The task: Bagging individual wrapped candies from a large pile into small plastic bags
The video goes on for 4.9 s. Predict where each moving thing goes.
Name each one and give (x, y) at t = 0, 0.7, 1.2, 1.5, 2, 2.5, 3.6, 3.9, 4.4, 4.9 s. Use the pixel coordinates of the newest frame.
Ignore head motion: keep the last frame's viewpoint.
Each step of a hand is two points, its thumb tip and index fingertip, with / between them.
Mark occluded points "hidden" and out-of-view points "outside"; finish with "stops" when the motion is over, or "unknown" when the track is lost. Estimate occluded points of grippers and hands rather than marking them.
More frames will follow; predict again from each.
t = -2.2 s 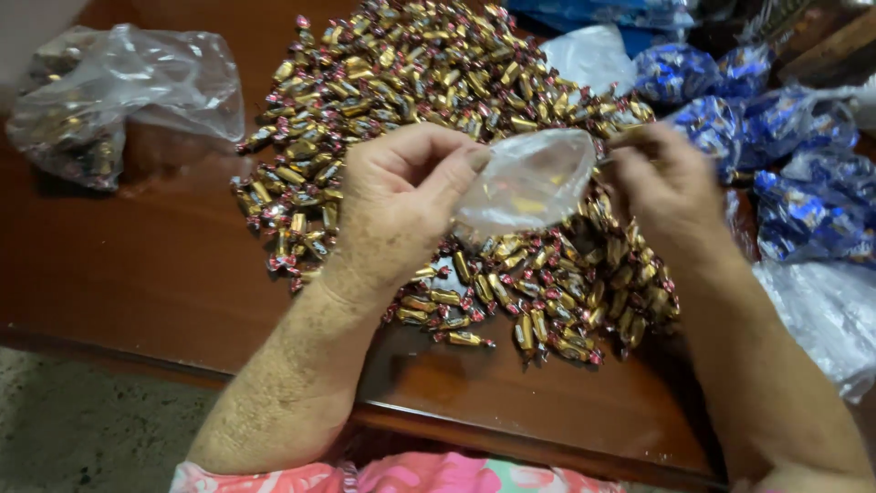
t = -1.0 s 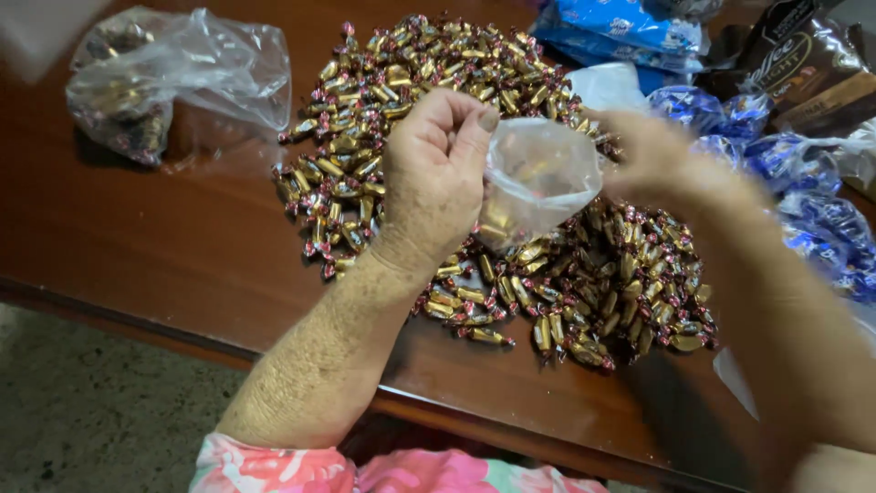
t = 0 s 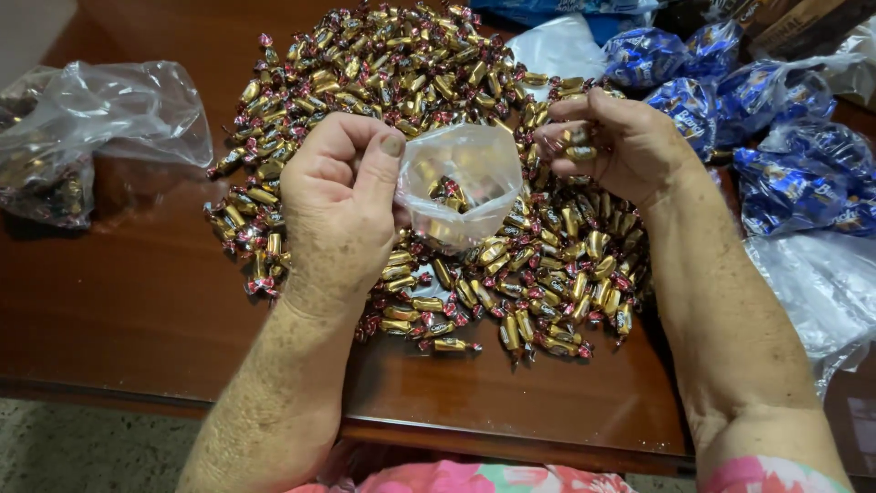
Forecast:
small clear plastic bag: (458, 185) (463, 188) (458, 212) (455, 229) (453, 222) (467, 196) (475, 195) stops
handful of gold-wrapped candies: (580, 142) (567, 134) (475, 166) hidden hidden hidden hidden hidden hidden hidden
handful of gold-wrapped candies: hidden hidden hidden hidden hidden hidden hidden hidden (593, 139) (576, 128)
left hand: (396, 133)/(399, 152) (406, 141)/(409, 154) (421, 147)/(424, 172) (421, 153)/(426, 172) (413, 147)/(419, 167) (412, 145)/(418, 158) (424, 145)/(424, 162) stops
right hand: (588, 91)/(553, 113) (574, 128)/(555, 110) (503, 194)/(481, 208) (530, 217)/(511, 237) (509, 184)/(462, 198) (519, 80)/(507, 76) (506, 196)/(534, 162) (546, 148)/(542, 152) (617, 74)/(564, 123) (543, 193)/(538, 178)

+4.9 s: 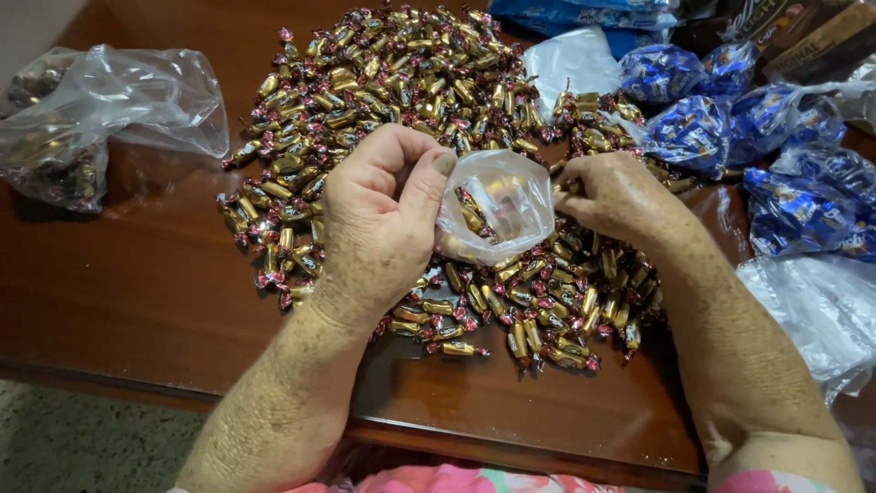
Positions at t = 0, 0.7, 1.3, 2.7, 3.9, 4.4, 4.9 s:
small clear plastic bag: (494, 207) (482, 210) (462, 217) (487, 209) (483, 211) (489, 205) (491, 204)
handful of gold-wrapped candies: (596, 142) (555, 106) hidden hidden hidden hidden hidden
handful of gold-wrapped candies: hidden hidden hidden hidden hidden (602, 192) (635, 196)
left hand: (445, 153)/(446, 171) (440, 148)/(441, 167) (418, 139)/(419, 167) (440, 145)/(441, 159) stops
right hand: (554, 203)/(550, 188) (598, 7)/(542, 42) (483, 254)/(493, 190) (595, 159)/(594, 147) (543, 263)/(569, 206) (628, 189)/(615, 178) (585, 234)/(580, 229)

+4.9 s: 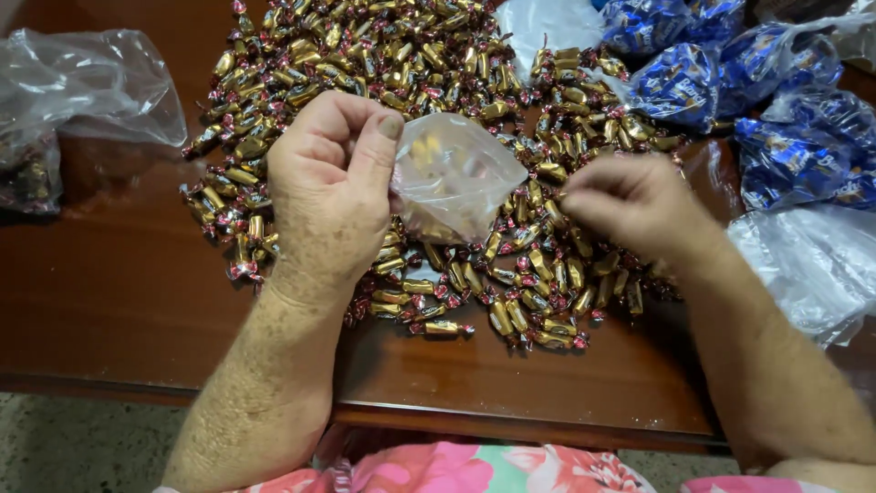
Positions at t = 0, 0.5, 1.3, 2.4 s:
small clear plastic bag: (454, 178) (453, 181) (452, 182) (433, 214)
handful of gold-wrapped candies: (616, 158) (654, 160) hidden (454, 142)
left hand: (393, 112)/(396, 132) (398, 117)/(401, 132) (396, 121)/(399, 138) (396, 138)/(399, 162)
right hand: (565, 202)/(560, 197) (641, 171)/(630, 152) (560, 215)/(576, 221) (462, 214)/(452, 142)

